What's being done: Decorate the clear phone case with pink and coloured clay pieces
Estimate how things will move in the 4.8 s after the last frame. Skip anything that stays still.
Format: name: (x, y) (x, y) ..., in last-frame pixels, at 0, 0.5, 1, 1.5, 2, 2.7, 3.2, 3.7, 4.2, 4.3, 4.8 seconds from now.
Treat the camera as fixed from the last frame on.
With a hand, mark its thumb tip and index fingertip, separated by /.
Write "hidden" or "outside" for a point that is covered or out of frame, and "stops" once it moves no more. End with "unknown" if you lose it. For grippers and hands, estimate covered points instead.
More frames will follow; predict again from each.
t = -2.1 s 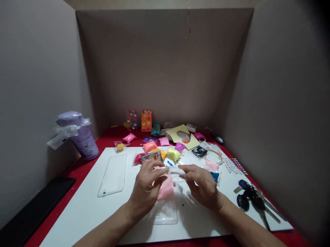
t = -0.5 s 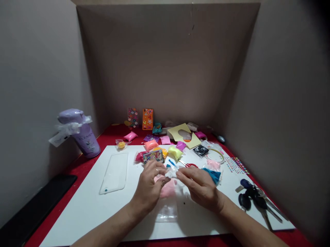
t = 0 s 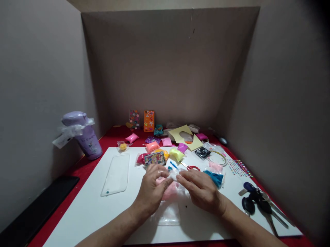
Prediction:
clear plastic bag of white clay: (174, 176) (178, 181) (180, 182) (179, 185) (181, 185) stops
left hand: (172, 177)/(171, 181) (171, 181)/(175, 181) (176, 186)/(178, 188) (177, 185)/(174, 189) (177, 184)/(173, 188) (173, 184)/(176, 186) (174, 185)/(176, 191) (176, 185)/(176, 185) (176, 186)/(174, 189) (176, 185)/(174, 192) (177, 185)/(173, 193)
right hand: (188, 183)/(177, 178) (190, 184)/(180, 178) (191, 182)/(183, 177) (189, 185)/(180, 181) (189, 183)/(182, 180) (188, 180)/(183, 179) (187, 180)/(184, 181) (189, 182)/(182, 180) (190, 185)/(182, 182) (189, 185)/(181, 182) (190, 189)/(179, 183)

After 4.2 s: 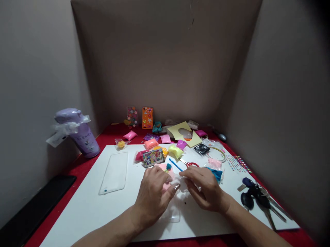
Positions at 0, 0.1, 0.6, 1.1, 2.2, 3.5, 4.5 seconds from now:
clear plastic bag of white clay: (179, 184) (180, 185) (179, 185) (180, 184) (182, 184) (202, 150) (201, 155)
left hand: (175, 184)/(173, 187) (175, 183)/(173, 189) (176, 183)/(172, 191) (175, 183)/(175, 191) (174, 183)/(172, 189) (168, 169)/(169, 173) (175, 174)/(172, 180)
right hand: (188, 182)/(181, 179) (188, 183)/(180, 179) (188, 186)/(178, 180) (189, 184)/(180, 179) (189, 183)/(181, 180) (208, 149)/(206, 147) (179, 181)/(176, 184)

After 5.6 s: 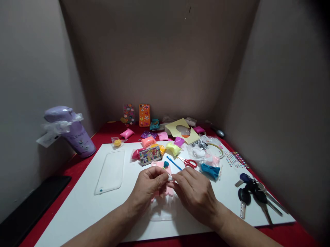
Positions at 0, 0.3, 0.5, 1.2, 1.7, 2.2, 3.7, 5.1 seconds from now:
left hand: (169, 172)/(167, 179) (170, 173)/(168, 179) (169, 171)/(167, 179) (171, 172)/(170, 178) (171, 173)/(169, 181) (174, 176)/(169, 185) (171, 174)/(168, 181) (175, 178)/(169, 185)
right hand: (172, 182)/(173, 185) (172, 183)/(172, 186) (172, 183)/(173, 183) (174, 183)/(172, 187) (173, 183)/(173, 187) (175, 179)/(175, 186) (174, 183)/(174, 187) (174, 176)/(174, 182)

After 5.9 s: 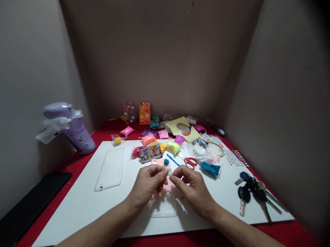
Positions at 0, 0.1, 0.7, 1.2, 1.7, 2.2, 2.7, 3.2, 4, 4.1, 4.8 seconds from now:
right hand: (172, 176)/(174, 182) (172, 175)/(174, 182) (174, 174)/(174, 182) (174, 172)/(174, 178) (174, 172)/(175, 180) (173, 171)/(175, 179) (173, 174)/(174, 181) (174, 176)/(171, 175) (179, 180)/(171, 174) (179, 180)/(171, 173) (176, 173)/(171, 170)

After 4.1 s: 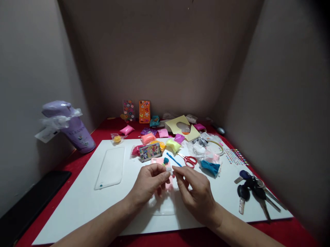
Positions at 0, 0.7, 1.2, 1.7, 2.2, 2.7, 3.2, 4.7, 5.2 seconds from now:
right hand: (179, 178)/(171, 172) (175, 171)/(171, 169) (172, 170)/(174, 173) (172, 172)/(173, 176) (171, 173)/(172, 177) (172, 171)/(172, 174) (171, 172)/(173, 178) (170, 176)/(173, 185) (176, 177)/(167, 171)

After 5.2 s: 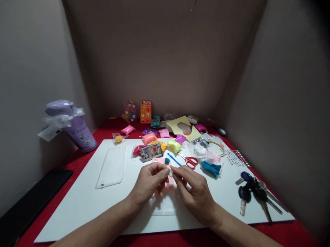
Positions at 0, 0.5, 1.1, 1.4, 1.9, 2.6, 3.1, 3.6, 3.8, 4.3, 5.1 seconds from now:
left hand: (172, 167)/(169, 175) (171, 167)/(169, 176) (174, 171)/(169, 179) (175, 171)/(169, 178) (175, 172)/(171, 176) (176, 177)/(170, 178) (176, 177)/(170, 178) (174, 173)/(170, 175) (174, 174)/(171, 175) (174, 172)/(170, 176) (173, 171)/(169, 175)
right hand: (177, 177)/(168, 171) (179, 179)/(168, 168) (177, 177)/(169, 172) (175, 174)/(172, 176) (180, 177)/(169, 168) (182, 180)/(168, 171) (182, 178)/(169, 173) (174, 173)/(174, 178) stops

